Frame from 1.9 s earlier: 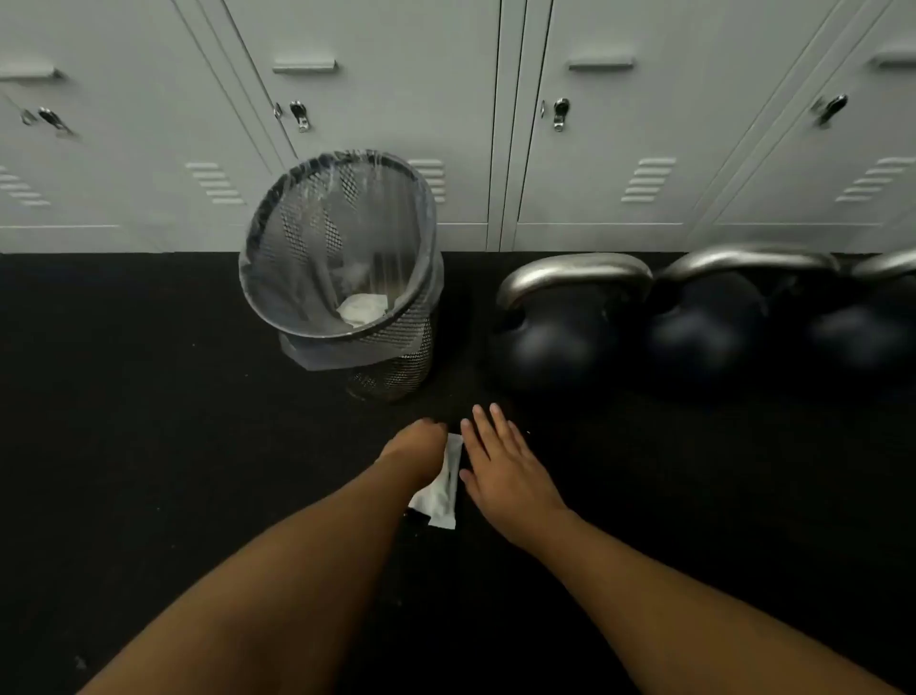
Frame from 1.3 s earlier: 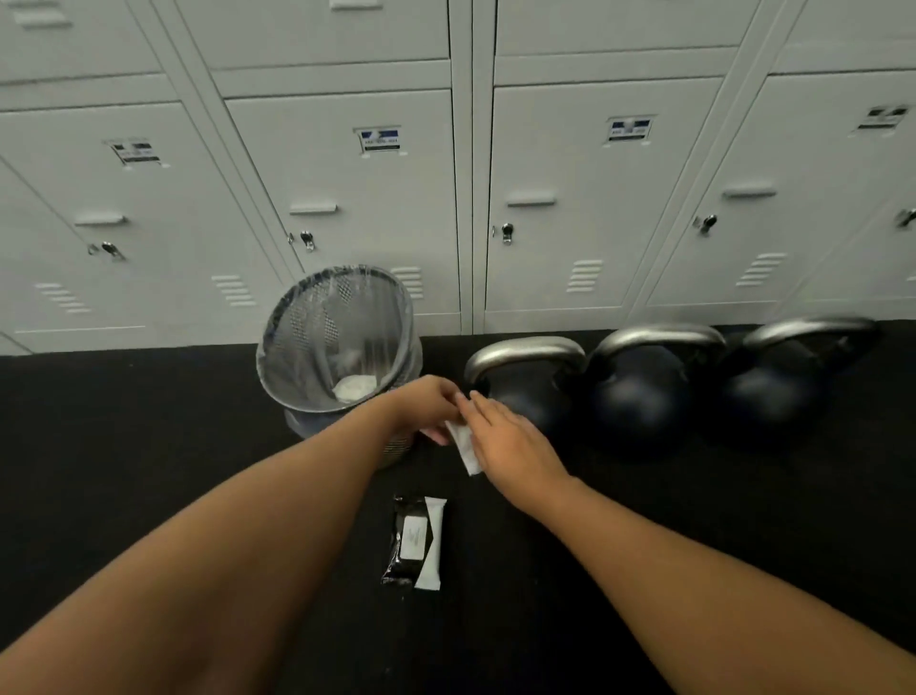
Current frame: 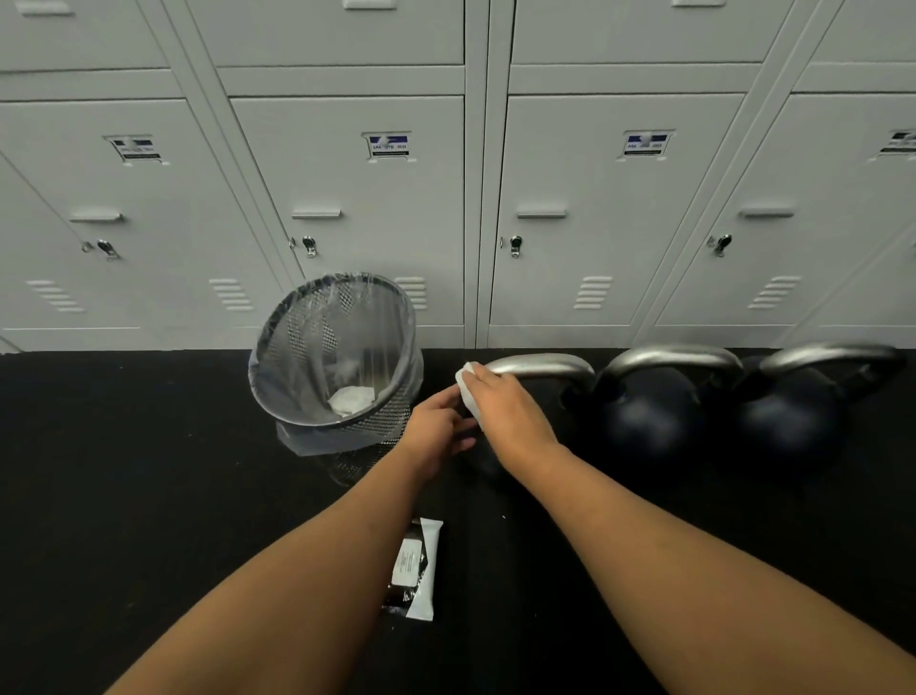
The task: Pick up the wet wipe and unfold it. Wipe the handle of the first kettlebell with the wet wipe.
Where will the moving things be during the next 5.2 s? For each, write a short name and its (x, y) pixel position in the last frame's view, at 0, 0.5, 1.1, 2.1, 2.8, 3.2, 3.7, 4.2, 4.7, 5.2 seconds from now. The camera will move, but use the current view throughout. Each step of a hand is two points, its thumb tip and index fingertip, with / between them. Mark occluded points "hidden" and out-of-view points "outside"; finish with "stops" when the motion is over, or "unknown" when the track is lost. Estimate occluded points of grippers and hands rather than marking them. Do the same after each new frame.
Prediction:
white wet wipe: (467, 390) (465, 373) (466, 377) (474, 365) (481, 354) (484, 359) (470, 364) (468, 364) (466, 368) (472, 358)
left hand: (457, 425)/(472, 384) (466, 403)/(461, 373) (468, 399)/(475, 380) (480, 393)/(485, 376) (484, 390)/(488, 372) (476, 392)/(479, 382) (473, 392)/(483, 384) (473, 402)/(483, 387) (474, 395)/(483, 385) (478, 400)/(482, 377)
right hand: (480, 406)/(463, 364) (485, 411)/(468, 357) (471, 439)/(455, 385) (473, 407)/(464, 360) (480, 396)/(468, 351) (484, 400)/(471, 354) (475, 413)/(463, 369) (474, 411)/(460, 365) (478, 419)/(462, 370) (475, 400)/(463, 353)

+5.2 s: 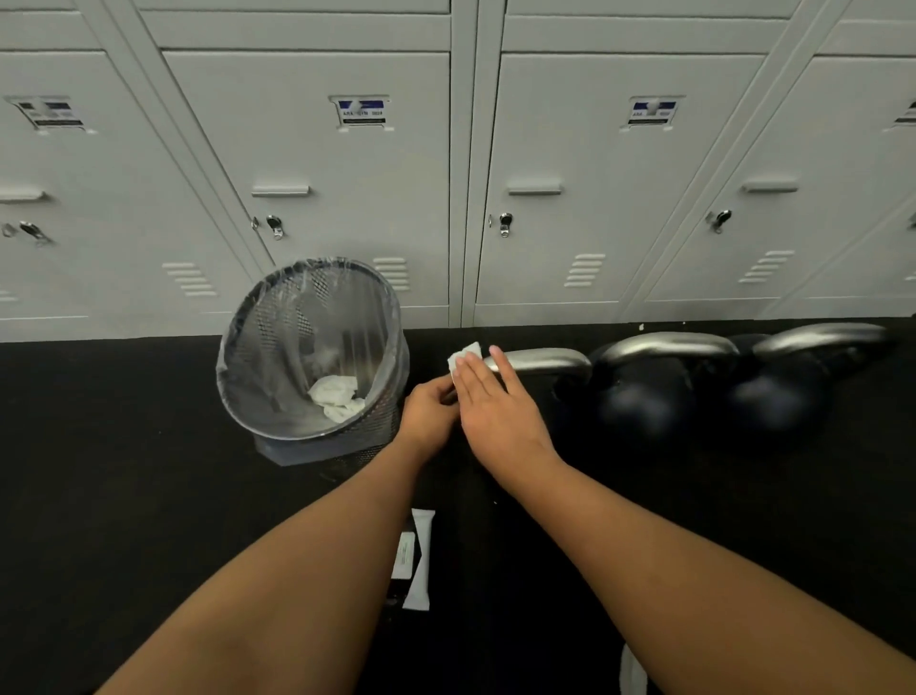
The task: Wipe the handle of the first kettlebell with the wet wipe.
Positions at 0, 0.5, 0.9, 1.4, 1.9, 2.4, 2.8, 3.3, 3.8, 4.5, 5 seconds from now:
white wet wipe: (464, 358) (462, 364) (465, 366) (466, 359) (469, 361) (468, 362) (478, 357) (482, 358) (471, 351) (470, 352) (478, 353)
left hand: (470, 398)/(474, 373) (469, 394)/(473, 386) (468, 392)/(471, 384) (468, 393)/(473, 385) (474, 394)/(475, 375) (474, 389)/(477, 374) (481, 385)/(483, 360) (482, 384)/(486, 361) (472, 382)/(481, 361) (486, 388)/(474, 349) (507, 409)/(488, 347)
right hand: (468, 403)/(455, 353) (478, 415)/(461, 366) (480, 416)/(463, 367) (476, 402)/(458, 352) (479, 407)/(466, 356) (477, 411)/(466, 355) (482, 410)/(473, 351) (478, 419)/(479, 357) (483, 393)/(478, 338) (484, 400)/(479, 346) unknown

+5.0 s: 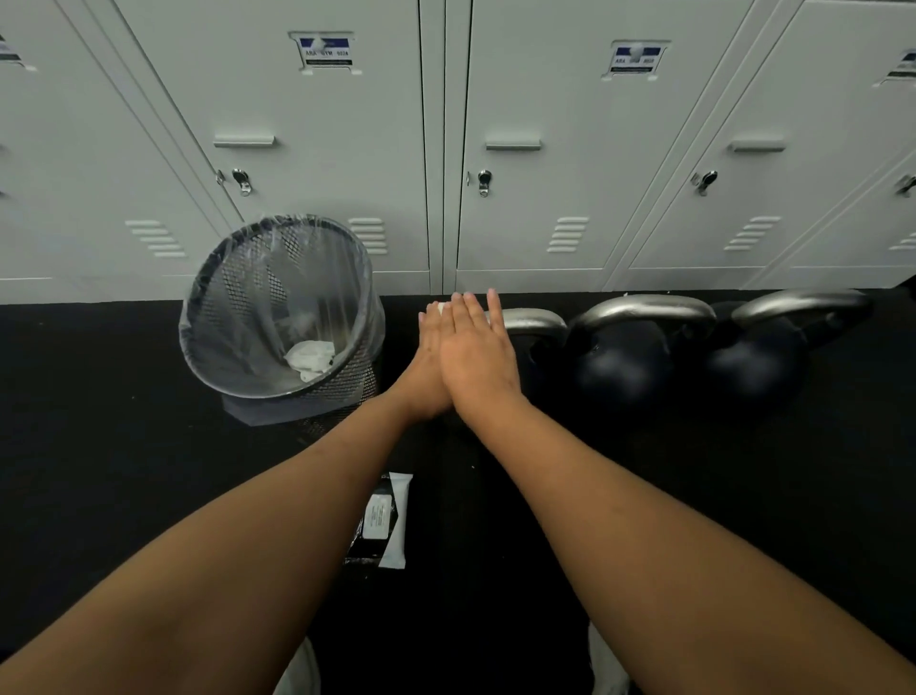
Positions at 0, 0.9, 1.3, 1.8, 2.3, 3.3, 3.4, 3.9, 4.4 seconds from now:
white wet wipe: (451, 313) (464, 315) (463, 315) (456, 309) (459, 315) (460, 313) (461, 311) (495, 306) (479, 305)
left hand: (482, 370)/(463, 308) (481, 365)/(448, 295) (492, 386)/(453, 305) (493, 388)/(456, 307) (494, 388)/(454, 306) (494, 387)/(449, 307) (491, 391)/(449, 305) (503, 390)/(474, 301) (502, 400)/(470, 305)

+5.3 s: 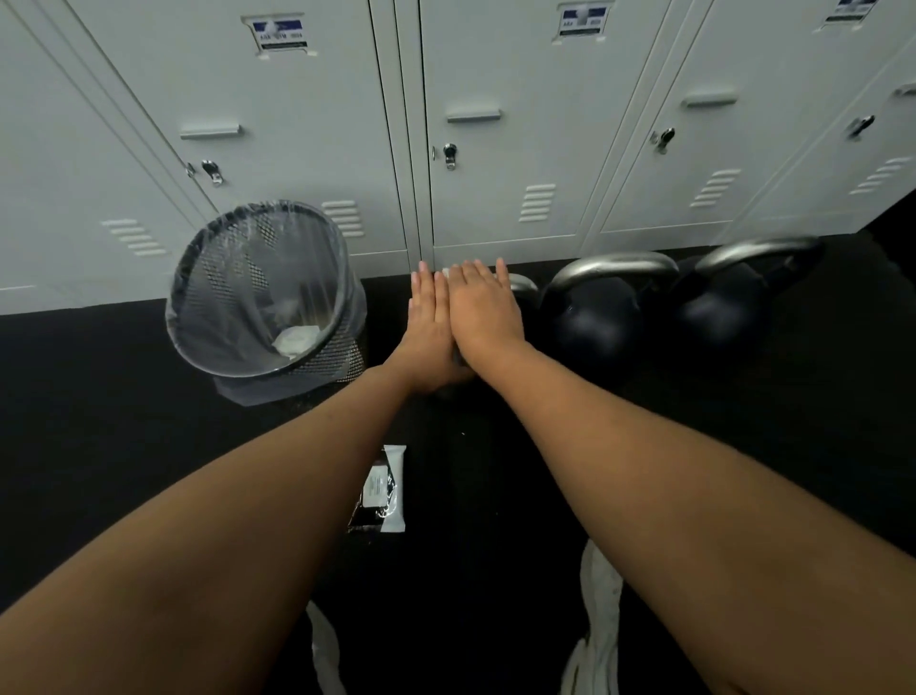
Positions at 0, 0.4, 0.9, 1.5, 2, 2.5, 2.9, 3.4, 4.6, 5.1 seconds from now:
white wet wipe: (447, 272) (455, 273) (471, 279) (470, 274) (481, 277) (467, 275) (466, 274) (462, 276) (485, 275) (489, 271)
left hand: (496, 363)/(444, 278) (488, 363)/(437, 274) (485, 361)/(436, 274) (481, 368)/(434, 273) (485, 367)/(436, 272) (486, 367)/(438, 272) (488, 365)/(438, 272) (479, 351)/(437, 272) (467, 312)/(466, 259) (461, 312)/(467, 257)
right hand: (450, 297)/(458, 255) (467, 295)/(471, 248) (481, 328)/(482, 267) (491, 290)/(487, 244) (496, 320)/(494, 261) (487, 303)/(483, 251) (483, 309)/(481, 252) (481, 319)/(479, 258) (493, 315)/(496, 262) (511, 287)/(511, 244)

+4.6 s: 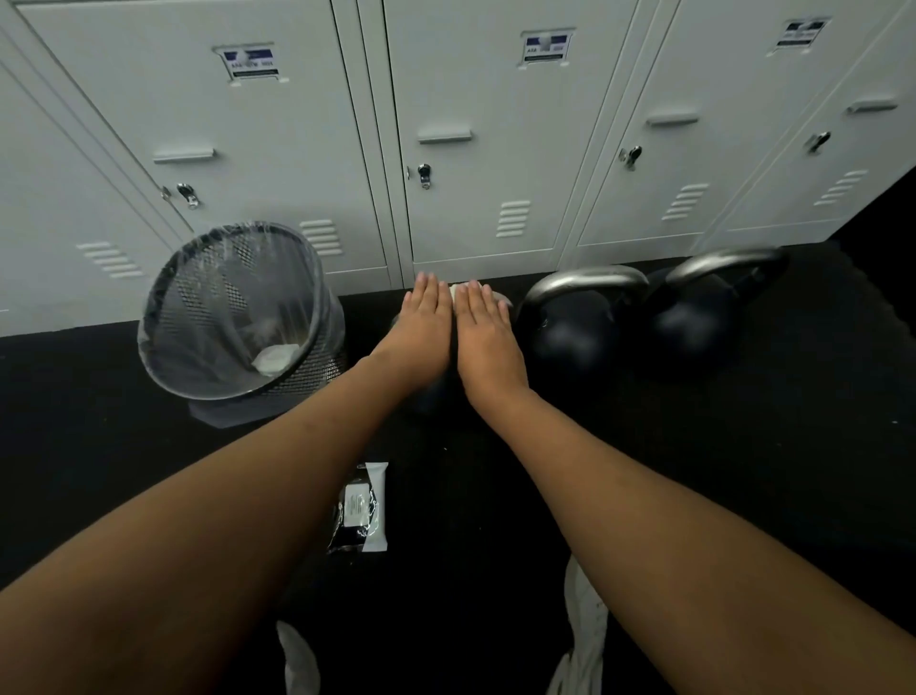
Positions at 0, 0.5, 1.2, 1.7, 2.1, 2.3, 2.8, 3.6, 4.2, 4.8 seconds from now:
white wet wipe: (458, 292) (462, 288) (478, 287) (496, 287) (486, 292) (502, 298) (505, 300) (499, 298) (447, 293) (408, 302)
left hand: (442, 329)/(439, 277) (435, 329)/(440, 275) (450, 314)/(441, 276) (454, 305)/(447, 298) (468, 280)/(444, 256) (467, 279)/(444, 250) (467, 278)/(444, 247) (465, 277)/(447, 250) (425, 268)/(414, 233) (367, 296)/(379, 251)
right hand: (467, 331)/(468, 279) (485, 303)/(484, 261) (501, 311)/(491, 275) (510, 320)/(503, 287) (509, 325)/(498, 277) (517, 324)/(504, 283) (509, 318)/(497, 290) (512, 331)/(498, 284) (467, 315)/(459, 280) (422, 312)/(420, 276)

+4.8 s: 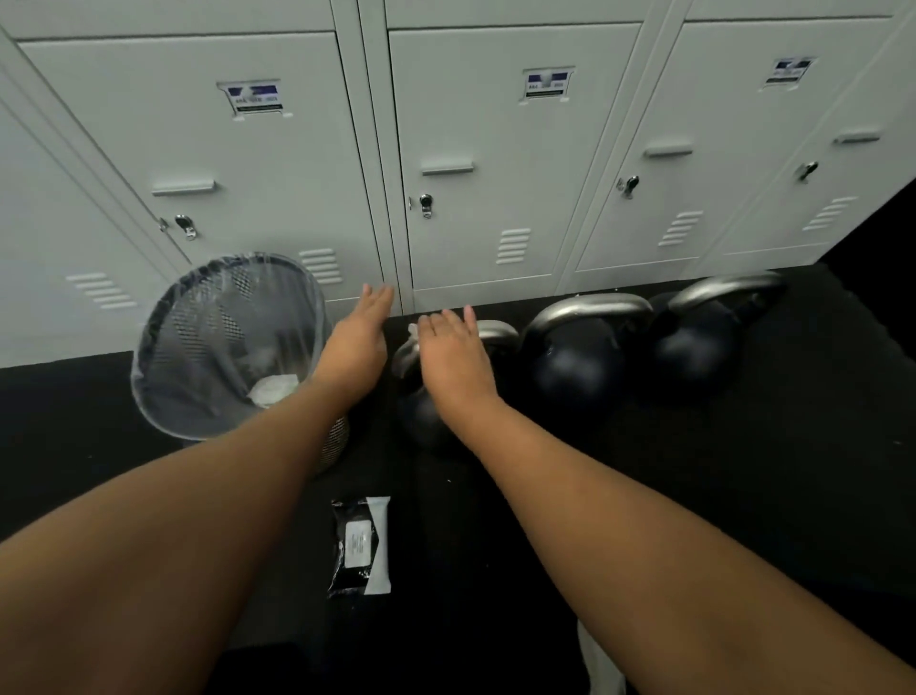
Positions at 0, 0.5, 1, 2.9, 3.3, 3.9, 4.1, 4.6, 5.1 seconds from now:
white wet wipe: (414, 332) (456, 334) (497, 335) (437, 374) (481, 351) (512, 342) (476, 313) (505, 332) (518, 351)
left hand: (371, 328)/(384, 281) (422, 297)/(419, 273) (453, 315)/(452, 307) (463, 312)/(452, 283) (464, 313)/(457, 285) (463, 313)/(459, 284) (461, 311)/(456, 283) stops
right hand: (428, 343)/(426, 306) (434, 352)/(426, 331) (496, 381)/(513, 329) (456, 380)/(454, 355) (473, 366)/(471, 361) (506, 350)/(509, 340) (468, 355)/(476, 302) (511, 358)/(504, 315) (516, 355)/(506, 327)

